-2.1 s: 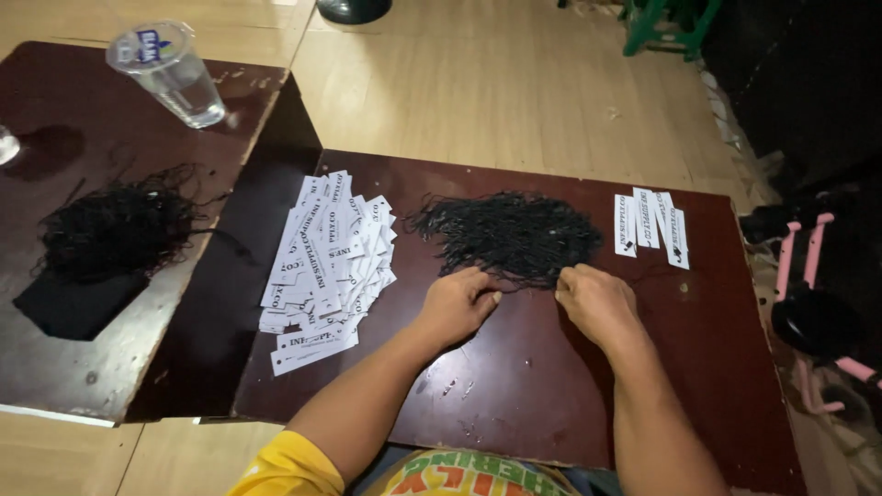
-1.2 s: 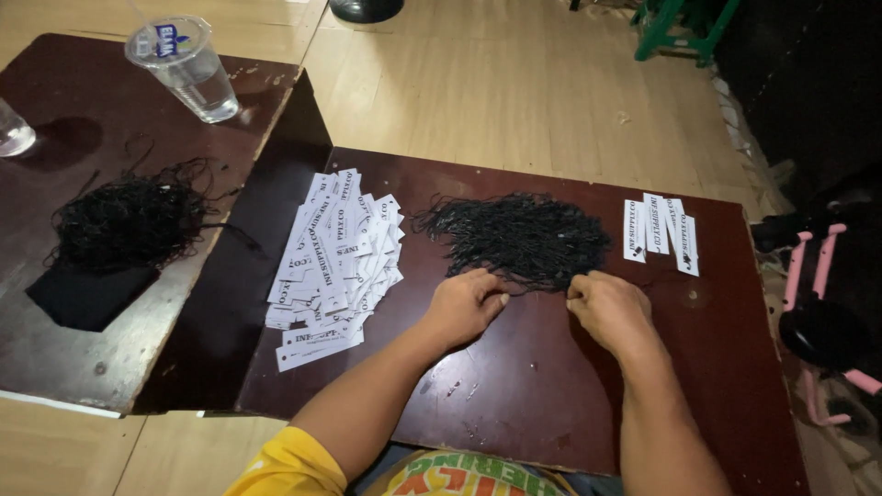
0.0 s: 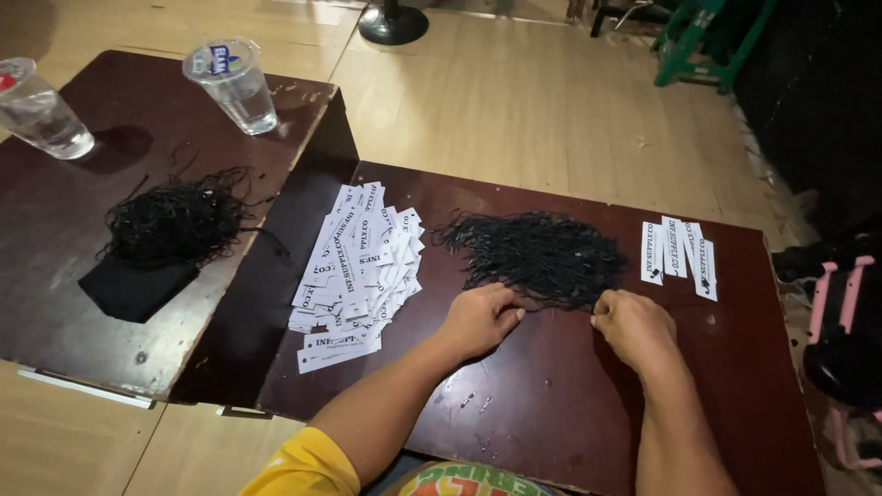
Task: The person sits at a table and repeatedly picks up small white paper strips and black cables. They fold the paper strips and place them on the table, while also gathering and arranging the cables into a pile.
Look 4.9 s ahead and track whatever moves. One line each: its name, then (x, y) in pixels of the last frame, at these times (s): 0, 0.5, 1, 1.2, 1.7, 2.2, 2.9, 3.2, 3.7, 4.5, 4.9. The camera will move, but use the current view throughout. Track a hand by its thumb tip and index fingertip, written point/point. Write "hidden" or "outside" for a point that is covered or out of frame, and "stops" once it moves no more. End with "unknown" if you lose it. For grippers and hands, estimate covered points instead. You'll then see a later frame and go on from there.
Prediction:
white printed paper tag: (347, 269) (347, 269) (347, 269) (347, 269) (347, 269) (347, 269) (347, 269) (347, 269) (338, 264) (353, 258) (373, 276)
thin black string: hidden (570, 294) (596, 277) (595, 274) (547, 292) (531, 323) (520, 334) (525, 321) (502, 342) (499, 341) (433, 310)
left hand: (524, 313)/(523, 307) (534, 311)/(538, 284) (564, 274)/(561, 272) (533, 264)/(530, 262) (490, 269)/(491, 266) (531, 315)/(535, 287) (524, 312)/(534, 288) (464, 288)/(465, 274) (368, 280)/(334, 273) (347, 279)/(347, 258) (352, 283)/(348, 266)
right hand: (601, 315)/(599, 312) (588, 303)/(592, 302) (624, 280)/(624, 274) (645, 277)/(644, 271) (611, 302)/(600, 294) (530, 327)/(522, 305) (522, 317)/(520, 318) (525, 311)/(522, 309) (501, 327)/(500, 330) (498, 327)/(496, 330) (431, 299)/(434, 301)

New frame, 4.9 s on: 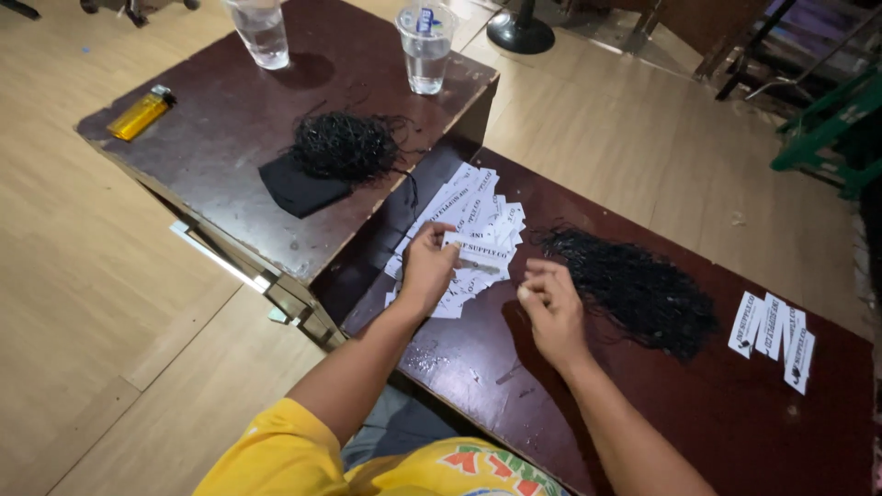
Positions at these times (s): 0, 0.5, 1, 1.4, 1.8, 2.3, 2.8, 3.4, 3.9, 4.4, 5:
white printed paper tag: (478, 251) (468, 252) (476, 257) (507, 277) (589, 318) (593, 338) (572, 343) (611, 293) (652, 281) (700, 286) (880, 380)
thin black string: (522, 300) (492, 280) (494, 277) (547, 306) (609, 333) (605, 332) (590, 336) (575, 299) (584, 299) (659, 338) (806, 416)
left hand: (455, 251)/(455, 235) (450, 237)/(453, 220) (467, 229)/(459, 212) (506, 252)/(515, 246) (596, 300)/(606, 293) (597, 316)/(612, 312) (585, 321)/(589, 327) (569, 281)/(570, 287) (538, 251)/(533, 256) (576, 306)/(575, 308) (603, 367)/(620, 354)
right hand: (524, 290)/(525, 292) (494, 269)/(493, 268) (497, 266)/(497, 268) (558, 293)/(555, 293) (624, 313)/(619, 315) (614, 320)/(612, 323) (600, 328)/(602, 330) (626, 321)/(630, 317) (646, 315)/(648, 312) (681, 319)/(684, 319) (863, 410)/(870, 409)

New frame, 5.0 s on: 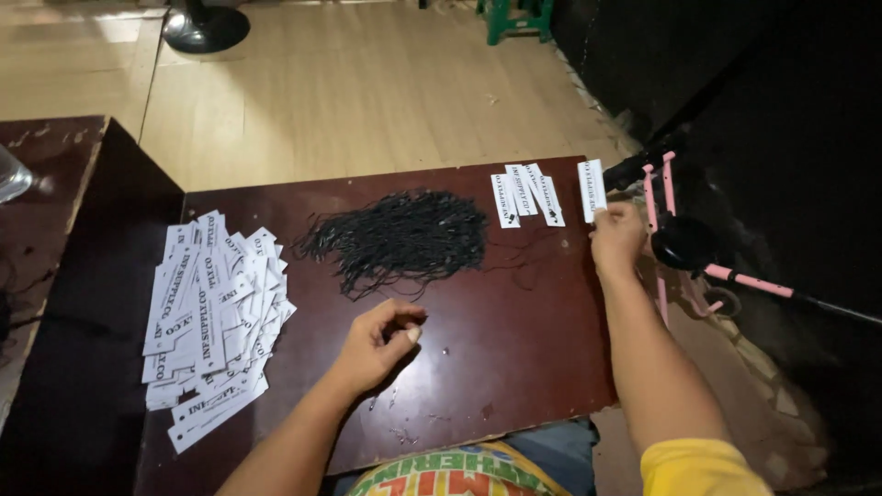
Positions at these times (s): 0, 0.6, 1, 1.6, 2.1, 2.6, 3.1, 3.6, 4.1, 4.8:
white printed paper tag: (593, 190) (561, 189) (561, 186) (557, 197) stops
thin black string: (579, 241) (543, 249) hidden hidden hidden hidden hidden hidden hidden hidden
left hand: (416, 333)/(423, 310) (416, 330)/(421, 312) (405, 320)/(411, 302) (408, 287)/(405, 282) (421, 309)/(407, 301) (424, 302)/(415, 298) (420, 298)/(415, 292) (420, 299)/(416, 296) (442, 308)/(435, 269) (382, 273)/(376, 276)
right hand: (602, 212)/(605, 209) (555, 225)/(563, 211) (548, 217)/(549, 206) (452, 271)/(457, 266) (463, 270)/(464, 267) (463, 268)/(465, 268) (457, 276)/(459, 277) (458, 270)/(468, 276) (446, 284)/(449, 284) (501, 247)/(496, 243)

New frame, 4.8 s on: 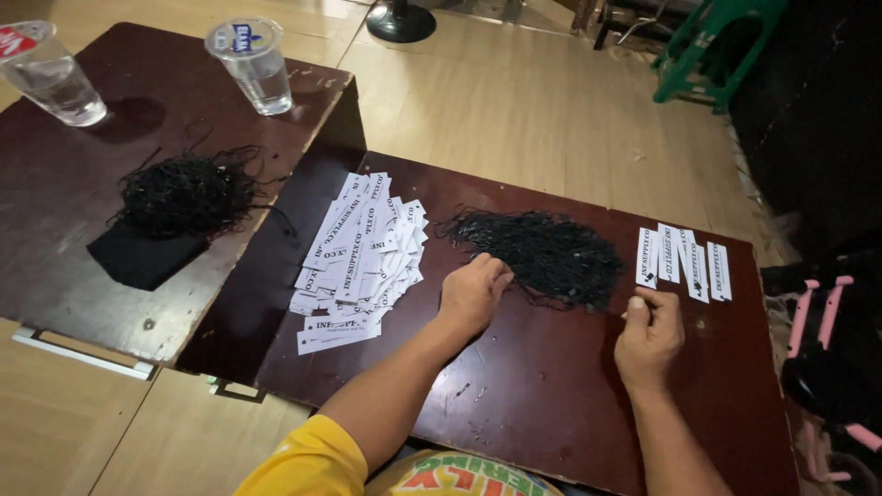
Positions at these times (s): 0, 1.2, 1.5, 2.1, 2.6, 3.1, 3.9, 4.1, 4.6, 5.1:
white printed paper tag: (356, 255) (356, 255) (356, 255) (356, 255) (349, 256) (356, 246) (422, 281) (418, 279) (402, 287) (423, 327)
thin black string: (579, 299) (541, 337) (540, 332) (497, 305) (435, 312) (435, 311) (445, 306) (441, 311) (432, 308) (441, 306)
left hand: (510, 277)/(504, 278) (546, 327)/(558, 304) (544, 322)/(556, 300) (397, 264)/(386, 252) (366, 282)/(337, 269) (356, 274)/(350, 265) (410, 273)/(415, 262) (399, 264)/(400, 257) (397, 265)/(400, 250) (435, 304)/(437, 284)
right hand: (641, 298)/(637, 292) (543, 341)/(544, 334) (541, 326)/(538, 327) (499, 293)/(496, 294) (435, 294)/(433, 297) (437, 294)/(435, 297) (444, 291)/(443, 293) (441, 294)/(438, 297) (437, 294)/(433, 299) (447, 293)/(445, 297)

